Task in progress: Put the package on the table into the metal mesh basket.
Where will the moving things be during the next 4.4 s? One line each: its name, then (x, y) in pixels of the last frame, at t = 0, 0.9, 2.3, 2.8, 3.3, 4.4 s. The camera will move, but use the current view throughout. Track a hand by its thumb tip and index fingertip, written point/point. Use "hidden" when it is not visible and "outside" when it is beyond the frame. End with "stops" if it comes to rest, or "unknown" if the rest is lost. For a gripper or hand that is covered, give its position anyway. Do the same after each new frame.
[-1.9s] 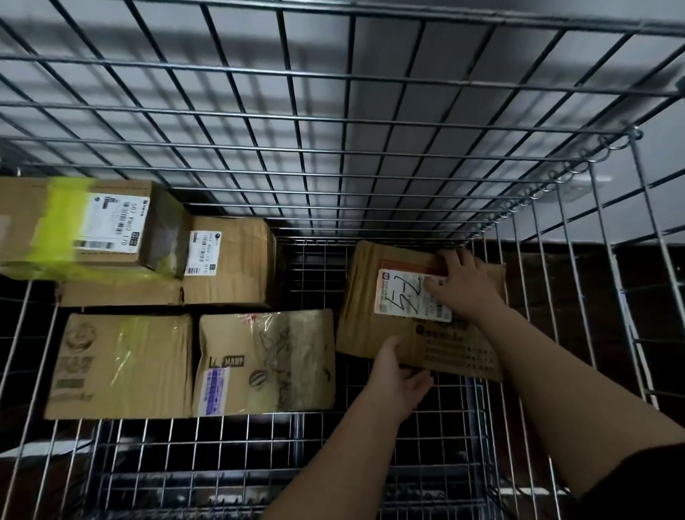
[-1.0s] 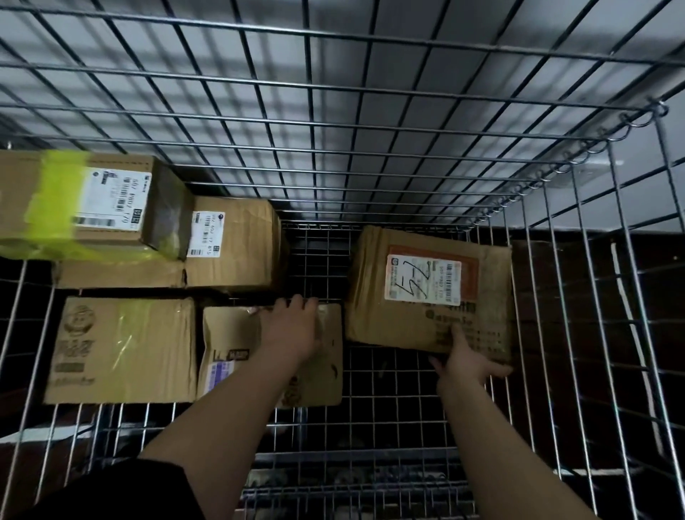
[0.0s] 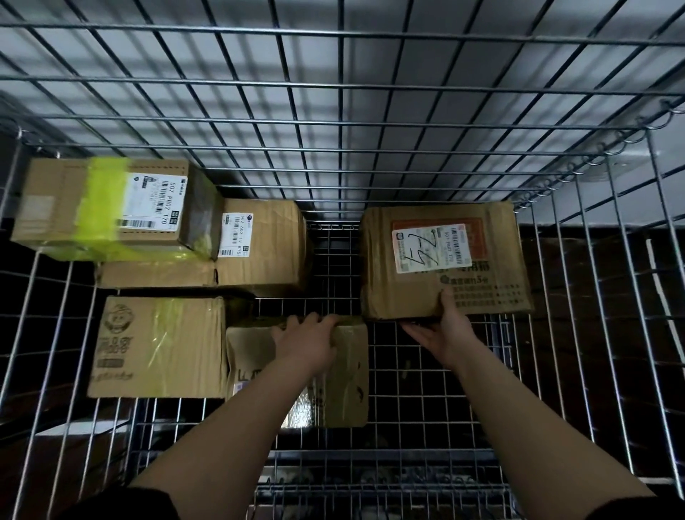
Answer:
large cardboard box marked 5-2: (445, 261) (447, 260) (384, 256) (374, 270) stops
taped cardboard box with purple label: (299, 373) (302, 377) (317, 393) (301, 394) (309, 381) (302, 363)
left hand: (337, 342)/(338, 310) (329, 336)/(304, 318) (325, 293)/(318, 297) (258, 382)/(221, 384) (264, 391)/(229, 407) (277, 410)/(286, 345)
right hand: (440, 283)/(431, 298) (354, 345)/(358, 351) (425, 284)/(462, 276) (375, 364)/(393, 370) (356, 368)/(370, 372) (330, 371)/(363, 366)

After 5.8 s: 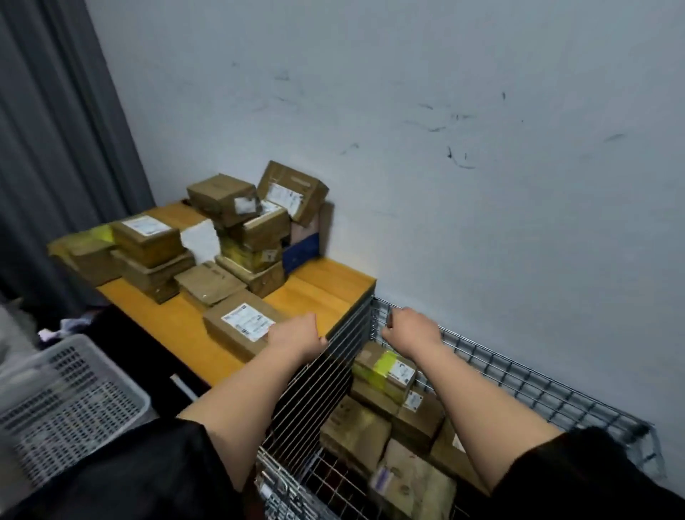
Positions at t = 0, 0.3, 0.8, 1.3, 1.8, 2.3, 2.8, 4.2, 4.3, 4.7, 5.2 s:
cardboard box with white and red label: (244, 324) (244, 324) (244, 324) (245, 324) (253, 331) (273, 333) (338, 306) (428, 409) (417, 407) (384, 422) (367, 426)
left hand: (325, 332)/(310, 323) (255, 322)/(241, 310) (185, 297)/(176, 287) (209, 307)/(197, 298) (222, 315)/(204, 305) (238, 314)/(218, 307) (283, 278)/(278, 288) (381, 381)/(373, 387) (374, 378)/(365, 381) (358, 387)/(349, 386) (354, 403)/(346, 389)
right hand: (385, 324)/(393, 320) (313, 313)/(323, 308) (254, 308)/(268, 303) (262, 317)/(283, 306) (275, 325)/(305, 321) (299, 320)/(325, 333) (358, 292)/(377, 305) (466, 403)/(483, 426) (451, 400)/(468, 422) (408, 413)/(420, 425) (385, 420)/(398, 429)

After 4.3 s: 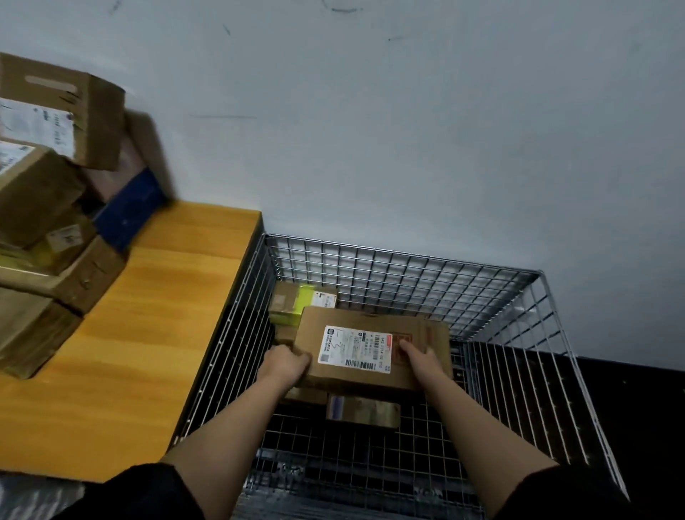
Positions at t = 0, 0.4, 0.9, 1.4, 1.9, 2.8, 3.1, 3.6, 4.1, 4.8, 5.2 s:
cardboard box with white and red label: (359, 350) (326, 367) (307, 364) (299, 366) (300, 361) stops
left hand: (306, 353)/(295, 356) (287, 355)/(276, 354) (287, 358)/(272, 345) (293, 369)/(287, 346) (296, 361)/(288, 341) (198, 291)/(177, 280) (83, 294)/(49, 283) outside outside outside outside
right hand: (396, 338)/(413, 346) (350, 355)/(363, 358) (324, 358)/(339, 357) (320, 357)/(339, 357) (328, 353)/(347, 351) (280, 262)/(294, 237) (198, 259)/(215, 223) outside outside outside outside

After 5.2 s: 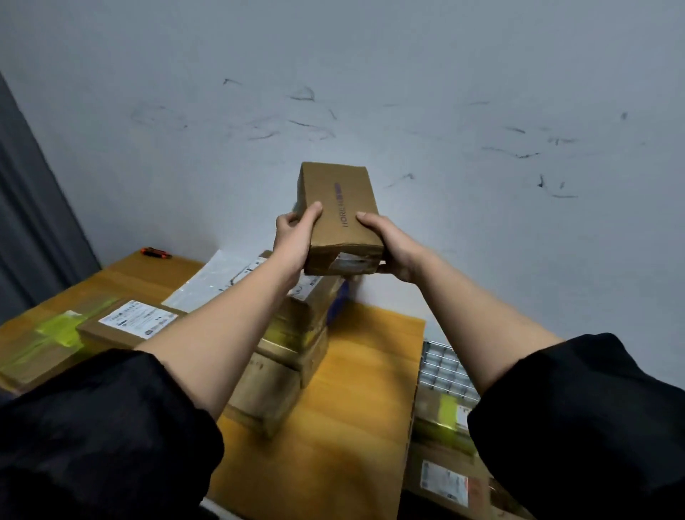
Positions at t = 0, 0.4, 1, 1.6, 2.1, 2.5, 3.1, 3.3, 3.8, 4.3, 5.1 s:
narrow brown box with printed text: (339, 218) (552, 304) (623, 407) (544, 430) (516, 444) (509, 440) (505, 442) (505, 442) (505, 444) (504, 443) (508, 449)
left hand: (320, 204)/(303, 215) (534, 299)/(503, 305) (621, 409)/(584, 414) (530, 440)/(513, 431) (509, 460)/(495, 444) (506, 461)/(494, 437) (489, 501)/(469, 457) (484, 510)/(471, 465) (487, 507)/(461, 458) (484, 495)/(450, 457) (490, 421)/(479, 417)
right hand: (356, 214)/(357, 224) (578, 303)/(566, 301) (655, 409)/(635, 421) (559, 442)/(562, 455) (527, 456)/(532, 467) (517, 454)/(525, 458) (518, 458)/(527, 457) (516, 459)/(527, 457) (510, 459)/(526, 459) (508, 463)/(527, 462) (541, 435)/(545, 434)

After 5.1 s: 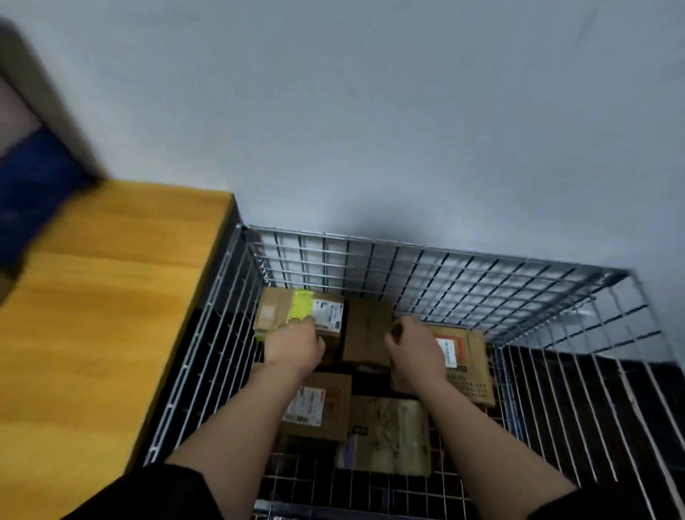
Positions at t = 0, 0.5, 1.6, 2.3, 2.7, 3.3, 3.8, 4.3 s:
left hand: (318, 330)/(306, 324) (247, 301)/(215, 275) unknown
right hand: (388, 330)/(395, 326) (397, 282)/(404, 260) unknown

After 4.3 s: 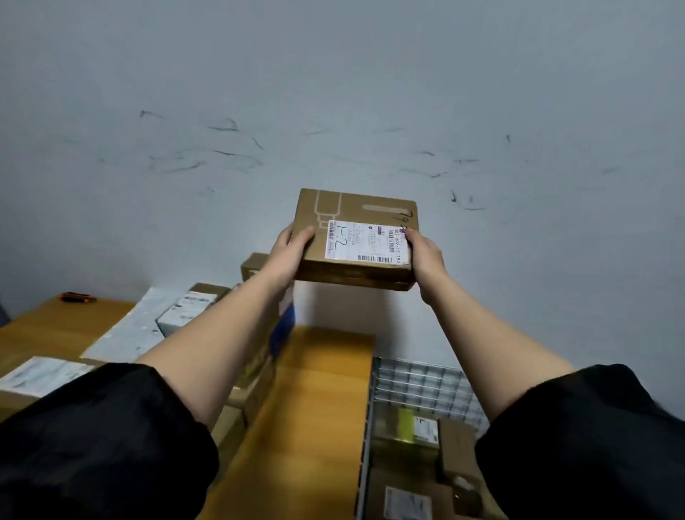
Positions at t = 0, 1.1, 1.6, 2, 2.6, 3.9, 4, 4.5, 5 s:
flat cardboard box marked 1-2: (354, 239) (527, 430) (548, 485) outside outside outside stops
left hand: (312, 226)/(303, 224) (486, 414)/(471, 417) (517, 493)/(505, 487) (508, 518)/(490, 510) outside (485, 515)/(467, 499) (489, 489)/(471, 475) (468, 383)/(446, 372) (349, 390)/(326, 377)
right hand: (405, 230)/(399, 237) (594, 451)/(585, 459) (590, 490)/(600, 501) outside outside (539, 518)/outside (543, 494)/(550, 494) (512, 378)/(511, 369) (409, 371)/(408, 357)

